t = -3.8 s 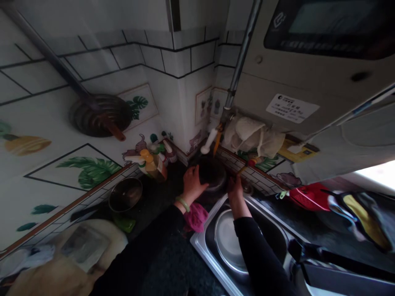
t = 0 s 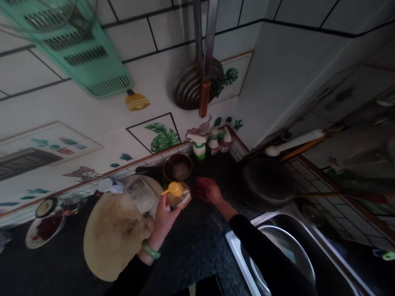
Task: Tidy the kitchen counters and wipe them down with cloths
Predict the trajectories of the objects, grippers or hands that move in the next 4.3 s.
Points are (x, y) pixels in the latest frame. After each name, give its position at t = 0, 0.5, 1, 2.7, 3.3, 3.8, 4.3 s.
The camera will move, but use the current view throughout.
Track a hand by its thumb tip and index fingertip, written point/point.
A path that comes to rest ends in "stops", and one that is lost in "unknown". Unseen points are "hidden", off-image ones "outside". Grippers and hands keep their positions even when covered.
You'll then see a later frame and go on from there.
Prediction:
pink cleaning cloth: hidden (201, 192) (213, 181) stops
oil bottle with yellow cap: (178, 195) (177, 203) (178, 213) stops
small dark saucepan: (178, 169) (178, 169) (178, 169) (118, 220) (114, 214) (111, 208) (111, 208)
left hand: (181, 202)/(172, 191) (177, 213)/(173, 203) (155, 200)/(158, 189) (93, 251)/(94, 244) (203, 160)/(209, 156) (229, 148)/(226, 141) (232, 148)/(226, 144)

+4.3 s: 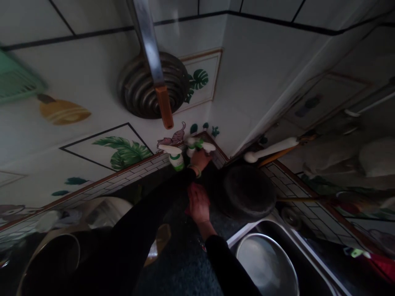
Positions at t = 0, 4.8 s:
pink cleaning cloth: (197, 196) (196, 185)
red-labeled spray bottle with green trigger: (191, 148) (203, 140)
purple spray bottle with white trigger: (207, 150) (166, 178)
left hand: (212, 157)/(205, 152) (206, 146)/(206, 141)
right hand: (192, 197)/(191, 185) (188, 189)/(186, 176)

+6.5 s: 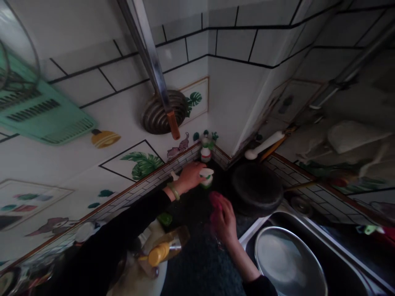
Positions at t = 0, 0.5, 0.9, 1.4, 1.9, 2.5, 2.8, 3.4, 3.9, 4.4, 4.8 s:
pink cleaning cloth: (217, 209) (208, 186) (206, 190) (208, 178) (214, 199) (212, 186) (219, 211) (222, 188) (211, 181) (200, 203) (217, 203)
white spray bottle with green label: (206, 178) (202, 182) (201, 182) (201, 182) (202, 181) (202, 182) (202, 182) (205, 184) (199, 184) (203, 179) (194, 171)
left hand: (206, 177)/(207, 168) (202, 175)/(204, 170) (200, 178)/(203, 172) (202, 167)/(208, 165) (205, 170)/(206, 165) (207, 170)/(208, 168) (205, 173)/(203, 172) (208, 175)/(206, 176) (207, 177)/(209, 177) (207, 175)/(204, 177) (196, 163)/(194, 164)
right hand: (219, 207)/(214, 197) (209, 180)/(198, 170) (209, 183)/(199, 174) (207, 181)/(201, 168) (214, 181)/(208, 170) (215, 180)/(209, 171) (221, 200)/(215, 193) (219, 186)/(218, 178) (212, 181)/(208, 172) (203, 200)/(198, 192) (209, 202)/(209, 190)

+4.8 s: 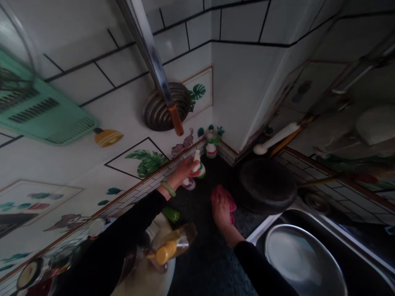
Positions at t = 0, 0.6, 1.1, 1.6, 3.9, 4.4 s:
pink cleaning cloth: (223, 200) (208, 168) (209, 177) (214, 195) (212, 180) (204, 181)
white spray bottle with green label: (199, 168) (191, 157) (198, 151) hidden (201, 152) (201, 152)
purple spray bottle with white trigger: (189, 183) (189, 183) (189, 183) (189, 183) (190, 160) (191, 160)
left hand: (201, 159)/(198, 160) (194, 148)/(193, 149) (199, 144)/(199, 145) unknown
right hand: (215, 198)/(215, 186) (202, 169)/(198, 163) (204, 181)/(198, 175) (209, 199)/(203, 190) (210, 187)/(206, 175) (201, 188)/(195, 178)

